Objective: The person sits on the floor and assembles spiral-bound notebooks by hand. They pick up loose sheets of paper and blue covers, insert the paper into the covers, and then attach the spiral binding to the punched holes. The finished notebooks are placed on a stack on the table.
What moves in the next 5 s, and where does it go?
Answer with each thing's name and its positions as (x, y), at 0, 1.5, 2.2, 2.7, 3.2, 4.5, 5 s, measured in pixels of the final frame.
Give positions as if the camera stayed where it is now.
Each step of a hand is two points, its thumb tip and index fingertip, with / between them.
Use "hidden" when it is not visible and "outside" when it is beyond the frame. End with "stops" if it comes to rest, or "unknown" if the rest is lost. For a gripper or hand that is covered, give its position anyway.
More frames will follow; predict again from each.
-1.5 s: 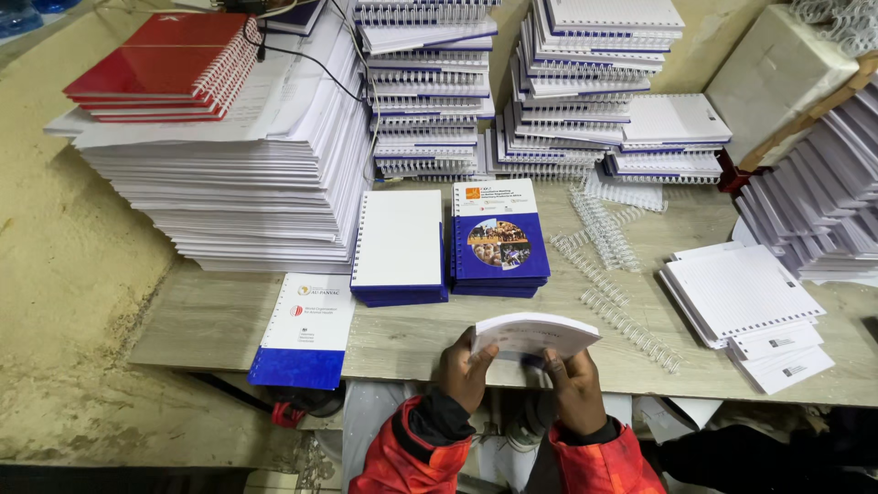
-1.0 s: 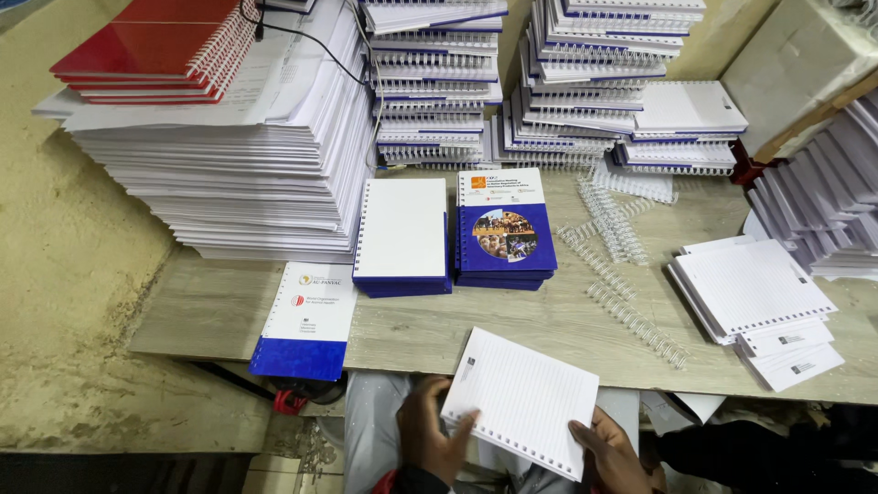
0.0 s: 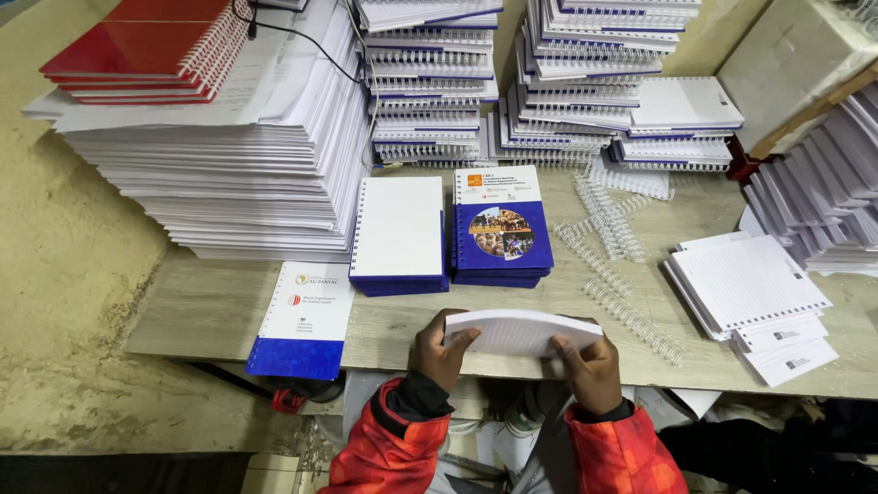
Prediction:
block of punched lined pages: (523, 332) (507, 350) (507, 353) (503, 346) (492, 345) (489, 357) (483, 359)
white wire spiral binding: (634, 324) (488, 410) (515, 404) (512, 399) (492, 395) (553, 385) (546, 373)
left hand: (477, 336)/(469, 329) (463, 391)/(464, 394) (471, 402)/(472, 399) (470, 397)/(467, 395) (455, 387)/(453, 391) (456, 404)/(454, 371) (458, 402)/(464, 392)
right hand: (558, 345)/(564, 339) (492, 426)/(484, 404) (484, 432)/(475, 433) (554, 384)/(545, 379) (546, 398)/(542, 412) (547, 379)/(542, 392) (535, 373)/(521, 357)

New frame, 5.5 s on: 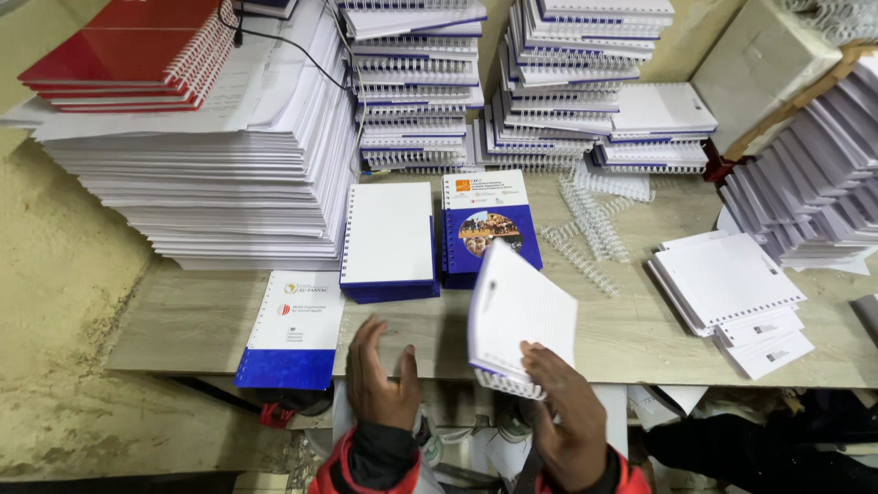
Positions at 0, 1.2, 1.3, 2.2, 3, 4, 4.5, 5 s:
block of punched lined pages: (523, 318) (480, 339) (480, 339) (480, 339) (496, 357) (468, 364) (463, 365) (461, 368)
white wire spiral binding: (512, 386) (490, 398) (490, 398) (490, 398) (529, 412) (515, 363) (509, 364) (507, 372)
white-faced blue back cover: (388, 233) (403, 246) (401, 246) (532, 327) (624, 324) (581, 370) (568, 370) (564, 384)
blue front cover with photo circle: (488, 221) (489, 240) (490, 238) (533, 306) hidden hidden hidden (513, 423)
left hand: (408, 353)/(385, 332) (412, 298)/(418, 289) (404, 297)/(410, 289) (501, 332)/(495, 305) (501, 416)/(505, 420) (518, 423)/(517, 418) (513, 425)/(513, 420) (503, 424)/(510, 412)
right hand: (534, 404)/(530, 372) (513, 292)/(502, 279) (510, 277)/(505, 274) (565, 334)/(568, 317) (647, 357)/(652, 339) (611, 381)/(616, 390) (597, 374)/(604, 388) (591, 388)/(594, 402)

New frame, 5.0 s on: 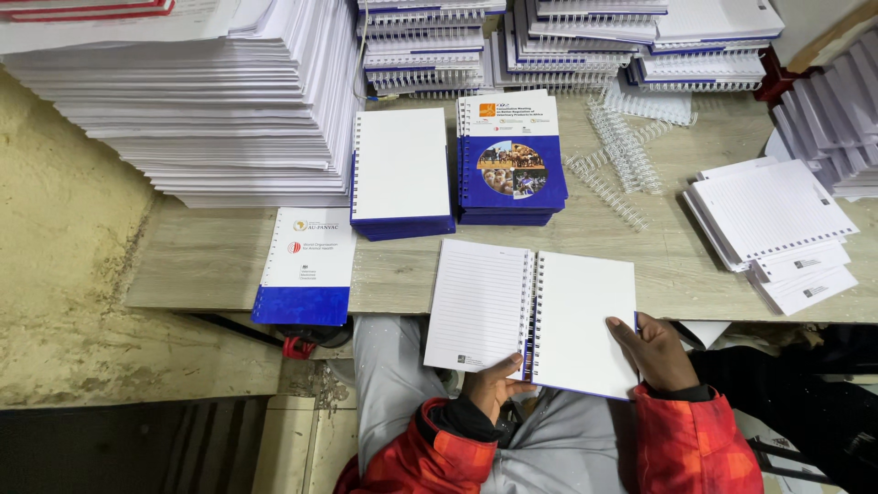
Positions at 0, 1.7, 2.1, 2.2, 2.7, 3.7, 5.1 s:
block of punched lined pages: (479, 307) outside outside stops
white wire spiral binding: (528, 313) (824, 40) (733, 37) stops
block of punched lined pages: (772, 210) (772, 210) (772, 210) (772, 210) (780, 214) outside (491, 318)
right hand: (613, 327)/(615, 342) (836, 17)/(825, 39) (801, 117)/(797, 122) (781, 209)/(796, 187) (737, 286)/(771, 242) outside (508, 309)/(512, 287)

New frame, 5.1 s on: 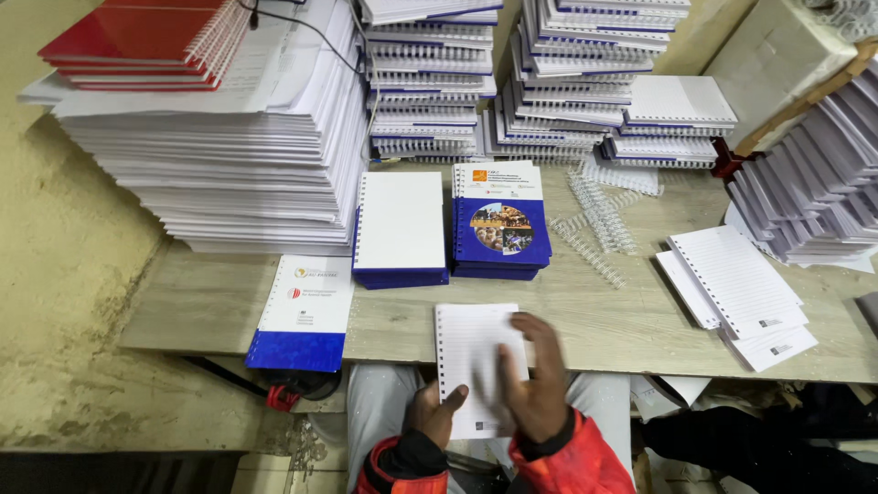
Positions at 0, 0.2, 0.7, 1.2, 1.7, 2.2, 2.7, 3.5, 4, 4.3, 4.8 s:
block of punched lined pages: (480, 368) (470, 367) (447, 384) (482, 405) (494, 404) (530, 328) (515, 406) (526, 337) (485, 358) stops
white and blue sheet with logos: (302, 310) (295, 310) (305, 296) (481, 349) (496, 400) (527, 332) hidden hidden hidden hidden hidden
white wire spiral binding: hidden hidden hidden hidden hidden hidden hidden hidden hidden (582, 190) (615, 176)
left hand: (469, 391)/(469, 383) (447, 454)/(473, 441) outside/(416, 469) (437, 381)/(451, 382) (473, 404)/(473, 384) (478, 346)/(487, 330) (456, 409)/(442, 392) (466, 364)/(464, 353) (452, 397)/(452, 388) stops
right hand: (496, 357)/(500, 337) (297, 381)/(305, 345) (307, 340)/(314, 345) (502, 420)/(501, 414) (528, 403)/(516, 382) (546, 353)/(548, 327) (561, 419)/(548, 402) (557, 356)/(561, 359) (589, 230)/(570, 213) (584, 223)/(579, 190) (618, 191)/(629, 169)

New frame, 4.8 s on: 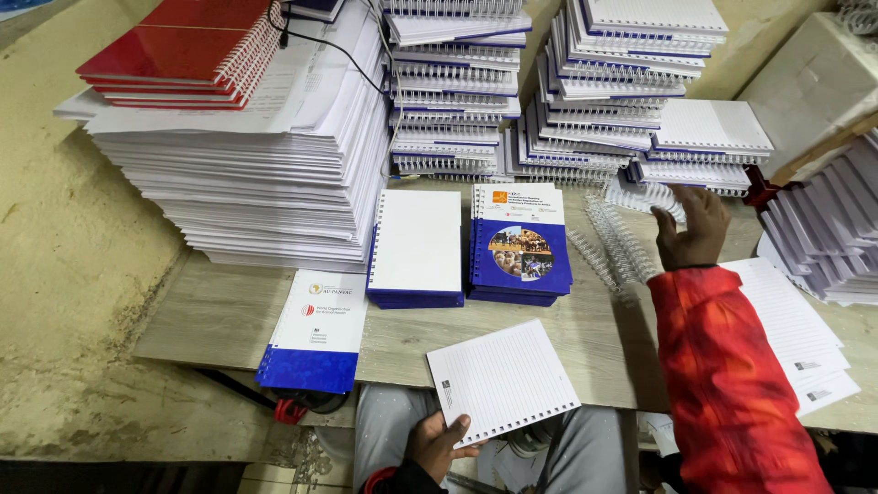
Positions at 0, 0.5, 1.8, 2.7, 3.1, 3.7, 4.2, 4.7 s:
block of punched lined pages: (502, 383) (511, 370) (508, 371) (511, 371) (509, 366) (511, 368) (505, 362) (505, 362)
white wire spiral binding: (645, 200) (502, 430) (538, 416) (520, 422) (520, 413) (525, 421) (513, 412) (513, 412)
white-faced blue back cover: (417, 240) (417, 240) (417, 240) (417, 240) (417, 240) (417, 240) (422, 238) (432, 251)
blue front cover with photo circle: (520, 239) (520, 239) (520, 239) (520, 239) (520, 239) (520, 239) (524, 237) (531, 276)
left hand: (467, 420)/(470, 413) (477, 407)/(478, 405) (490, 431)/(488, 419) (479, 409)/(470, 426) (475, 413)/(464, 415) (473, 411)/(475, 431) (455, 328)/(448, 302) (449, 306)/(455, 303)
right hand: (647, 216)/(660, 194) (544, 442)/(501, 426) (506, 423)/(499, 431) (573, 412)/(565, 410) (586, 395)/(578, 448) (508, 454)/(521, 468) (533, 314)/(526, 283) (547, 337)/(540, 327)

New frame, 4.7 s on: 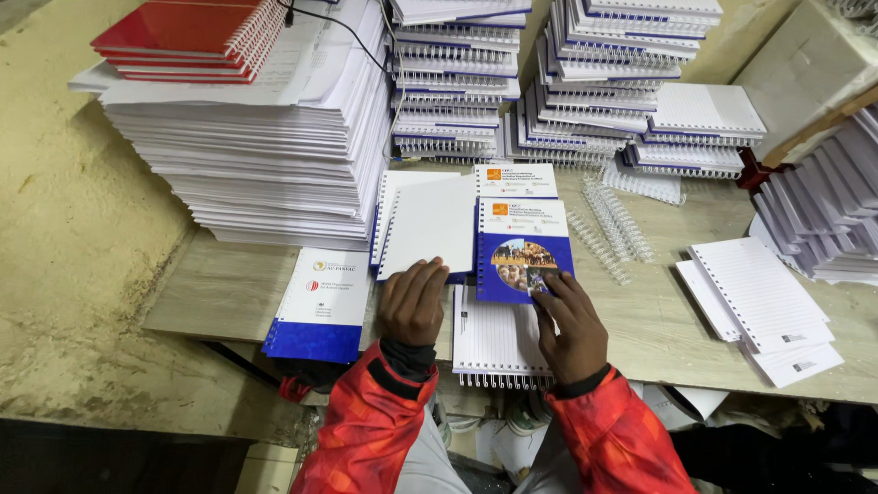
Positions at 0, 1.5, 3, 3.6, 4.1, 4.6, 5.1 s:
block of punched lined pages: (499, 333) (512, 327) (467, 360) (460, 362) (547, 348) (511, 369) (564, 426)
white wire spiral binding: (508, 379) (518, 376) (515, 364) (506, 364) (559, 413) (515, 425) (494, 413)
white-faced blue back cover: (429, 228) (645, 320) (571, 369) (548, 373) hidden hidden hidden
left hand: (445, 276)/(451, 274) (471, 363)/(445, 400) (509, 418)/(506, 416) (499, 414)/(499, 397) (509, 380)/(477, 344) (479, 417)/(466, 394) (514, 370)/(504, 350)
right hand: (541, 308)/(534, 297) (647, 350)/(647, 391) (594, 373)/(595, 375) (575, 383)/(562, 378) (572, 396)/(574, 408) (560, 416)/(556, 425) (587, 467)/(581, 444)

